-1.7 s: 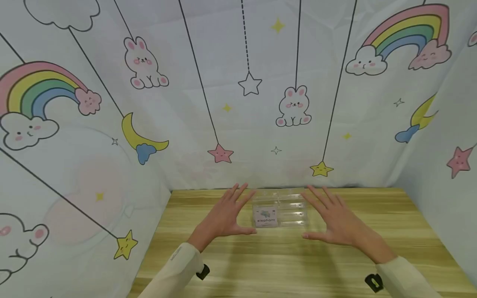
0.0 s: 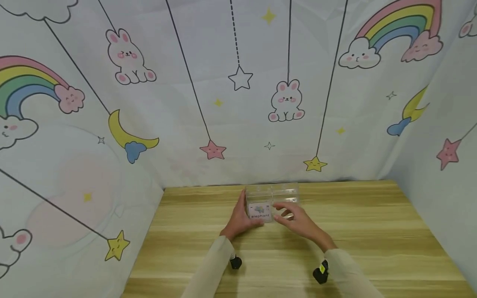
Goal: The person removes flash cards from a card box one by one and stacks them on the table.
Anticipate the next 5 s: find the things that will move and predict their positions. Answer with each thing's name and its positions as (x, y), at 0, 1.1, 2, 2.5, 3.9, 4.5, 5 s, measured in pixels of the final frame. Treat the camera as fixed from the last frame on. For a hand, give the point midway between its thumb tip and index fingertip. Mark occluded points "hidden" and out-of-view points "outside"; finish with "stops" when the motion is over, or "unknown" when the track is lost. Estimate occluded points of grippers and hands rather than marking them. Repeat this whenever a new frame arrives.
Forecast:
pink elephant flash card: (259, 212) (260, 211) (259, 213) (259, 212) (303, 236) stops
right hand: (268, 210) (265, 208) (265, 210) (261, 210) (299, 229) (300, 234) (298, 234)

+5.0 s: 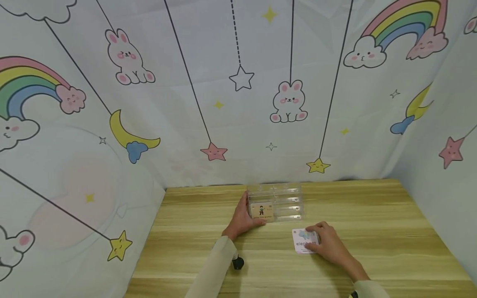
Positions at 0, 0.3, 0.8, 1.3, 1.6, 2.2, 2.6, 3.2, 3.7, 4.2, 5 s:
right hand: (300, 235) (300, 236) (299, 228) (280, 220) (270, 215) (266, 212) stops

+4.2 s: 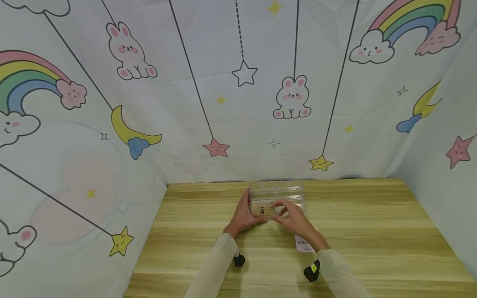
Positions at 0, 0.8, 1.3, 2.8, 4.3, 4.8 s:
orange guitar player flash card: (262, 211) (262, 211) (262, 210) (262, 211) (272, 209) (288, 210)
right hand: (267, 210) (266, 209) (267, 209) (267, 210) (271, 204) (286, 207)

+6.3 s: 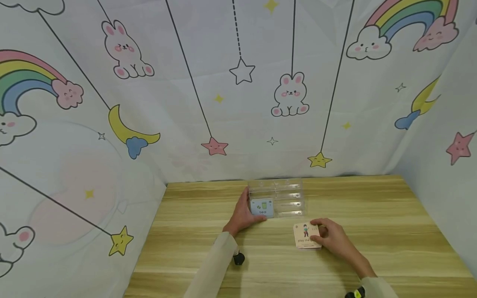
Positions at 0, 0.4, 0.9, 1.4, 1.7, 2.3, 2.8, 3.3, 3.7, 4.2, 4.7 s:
right hand: (305, 228) (306, 229) (305, 231) (304, 232) (303, 232) (303, 230) (291, 216) (271, 206) (267, 204) stops

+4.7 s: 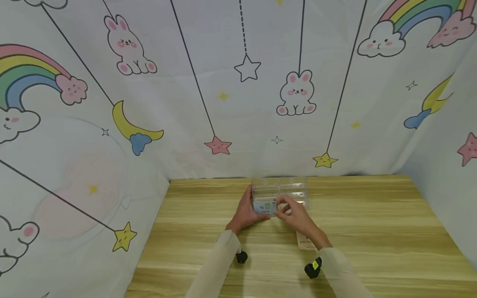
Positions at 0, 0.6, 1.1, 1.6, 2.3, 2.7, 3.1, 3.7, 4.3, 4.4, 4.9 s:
blue tea flash card: (265, 208) (265, 205) (275, 205) (294, 211) (308, 227) (310, 234) (310, 236) stops
right hand: (270, 207) (267, 203) (275, 200) (291, 205) (306, 219) (307, 225) (307, 228) (306, 230) stops

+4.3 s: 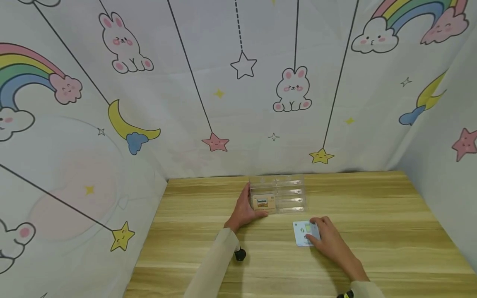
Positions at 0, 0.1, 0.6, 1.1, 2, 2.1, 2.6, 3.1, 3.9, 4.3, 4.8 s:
right hand: (303, 226) (303, 226) (302, 227) (296, 214) (272, 201) (271, 201) (269, 202) stops

